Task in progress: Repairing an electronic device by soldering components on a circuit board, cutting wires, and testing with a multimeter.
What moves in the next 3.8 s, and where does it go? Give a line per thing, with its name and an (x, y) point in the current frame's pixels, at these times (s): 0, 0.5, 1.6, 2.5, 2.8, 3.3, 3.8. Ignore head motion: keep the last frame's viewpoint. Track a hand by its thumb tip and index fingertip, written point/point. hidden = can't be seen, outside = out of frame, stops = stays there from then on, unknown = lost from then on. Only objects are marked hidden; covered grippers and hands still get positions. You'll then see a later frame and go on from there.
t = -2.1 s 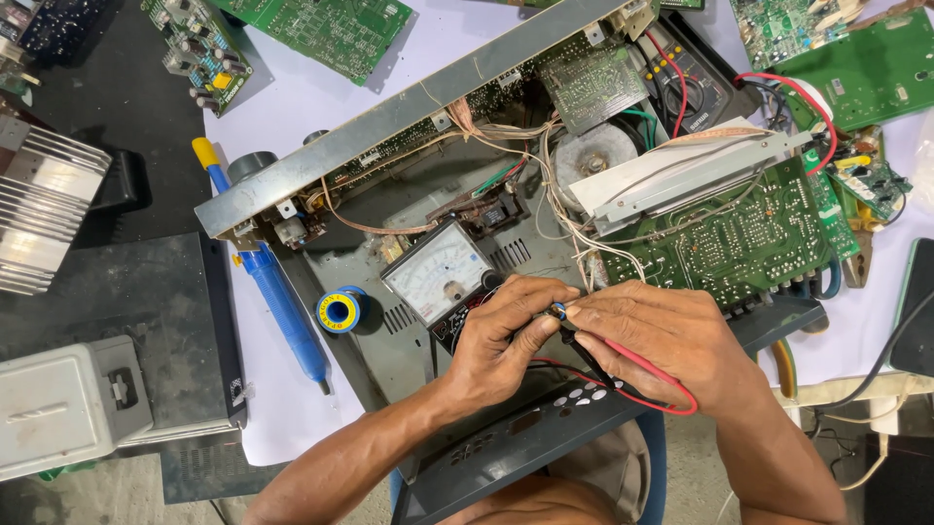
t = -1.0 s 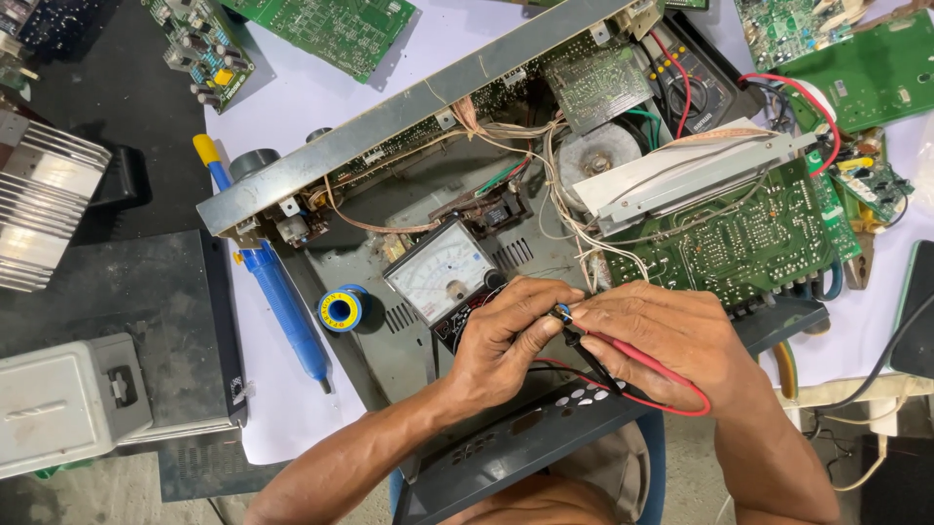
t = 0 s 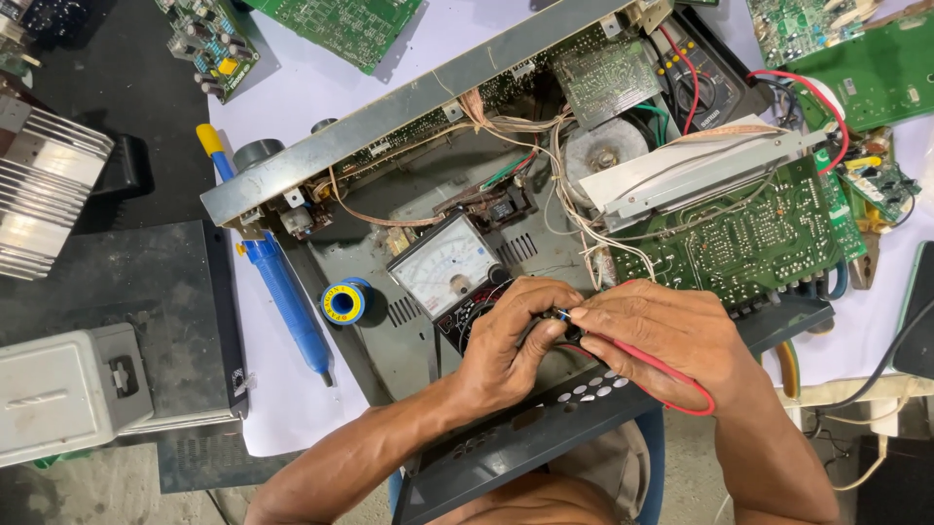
small blue electronic component: (560, 314) (551, 293) (541, 298) (547, 310) (547, 309) (547, 313) (552, 320)
red multimeter probe: (642, 356) (618, 345) (618, 343) (631, 351) (631, 353) (633, 355) (636, 346)
black multimeter probe: (576, 337) (570, 327) (572, 307) hidden hidden hidden (579, 340)
left hand: (557, 321)/(575, 297) (546, 304)/(562, 269) (554, 310)/(561, 274) (561, 329)/(559, 277) (561, 326)/(558, 278) (555, 329)/(560, 281) (557, 336)/(570, 293)
right hand: (586, 338)/(575, 330) (576, 331)/(566, 308) (581, 312)/(569, 287) (581, 338)/(572, 312) (577, 341)/(570, 312) (575, 346)/(571, 319) (589, 353)/(581, 321)

